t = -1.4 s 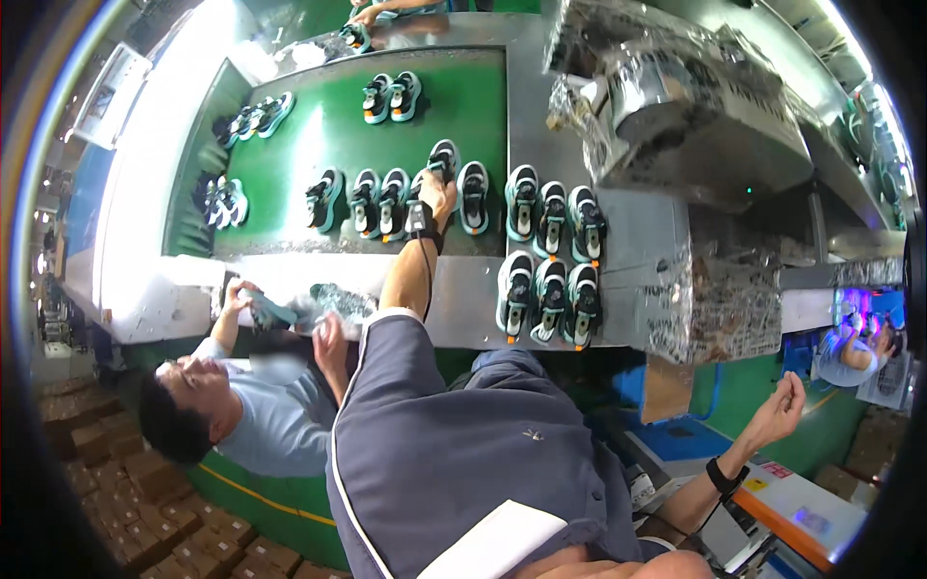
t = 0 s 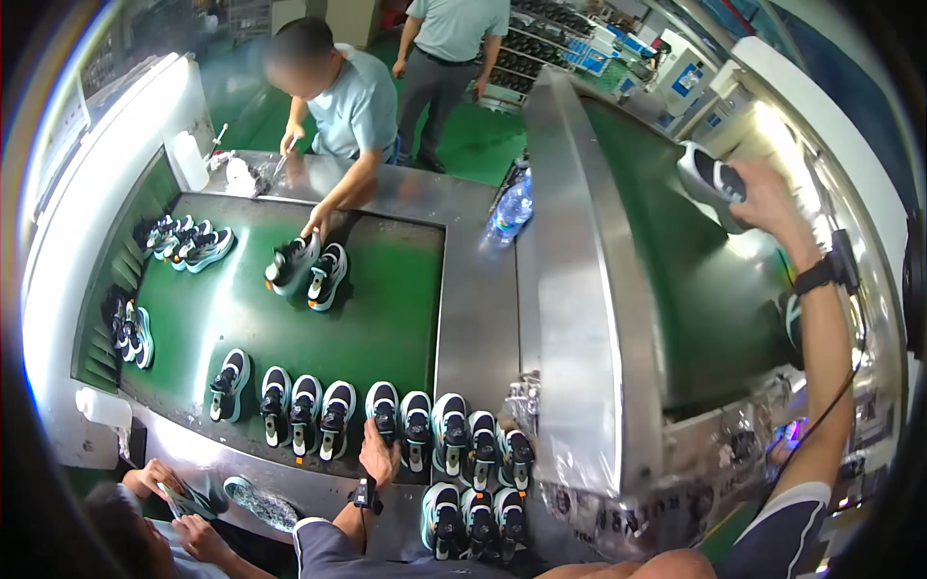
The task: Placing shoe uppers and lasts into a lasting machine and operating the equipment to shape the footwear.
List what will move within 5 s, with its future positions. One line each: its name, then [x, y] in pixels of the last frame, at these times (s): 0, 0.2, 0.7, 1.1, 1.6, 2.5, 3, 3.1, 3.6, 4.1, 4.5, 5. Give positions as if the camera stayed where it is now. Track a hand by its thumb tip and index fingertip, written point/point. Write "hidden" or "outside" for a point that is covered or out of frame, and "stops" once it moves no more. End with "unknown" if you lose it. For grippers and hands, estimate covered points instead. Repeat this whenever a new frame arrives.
black and mint sneaker: [714, 185] [782, 237] outside hidden hidden outside stops
left hand: [397, 443]/[371, 417] [395, 452]/[368, 425] outside outside unknown
right hand: [738, 203]/[734, 174] [796, 272]/[806, 230] outside unknown

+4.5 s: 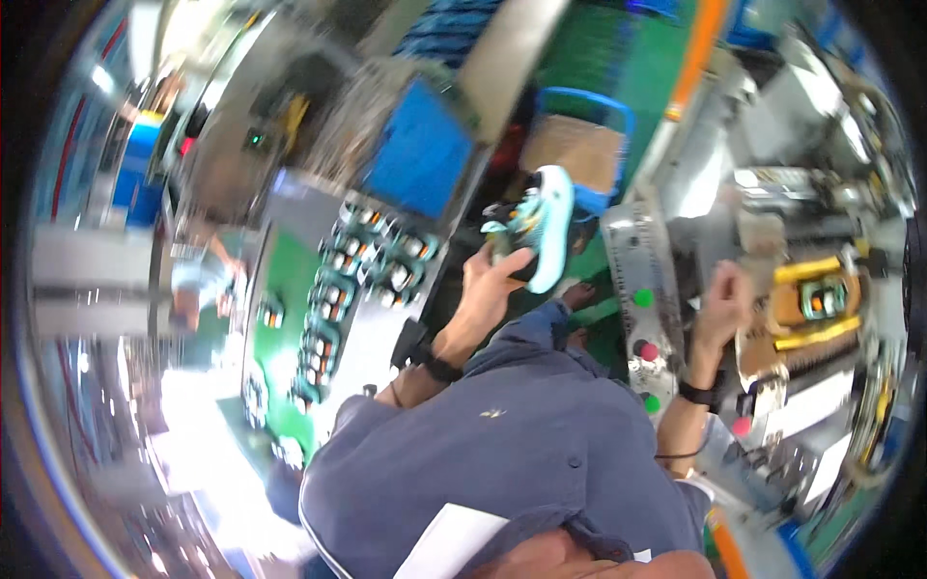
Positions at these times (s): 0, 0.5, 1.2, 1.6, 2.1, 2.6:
black and mint sneaker: [533, 229] [426, 279] [298, 281] [282, 279] [274, 287] [274, 287]
black and mint sneaker: outside outside outside outside [290, 22] [445, 13]
left hand: [517, 251]/[515, 235] [435, 300]/[431, 290] [303, 280]/[308, 283] [287, 277]/[287, 286] [295, 276]/[281, 284] [276, 198]/[307, 158]
right hand: [725, 270]/[725, 270] [666, 256]/[669, 250] [195, 98]/[176, 117] [197, 115]/[187, 127] [193, 134]/[178, 141] [207, 46]/[225, 20]

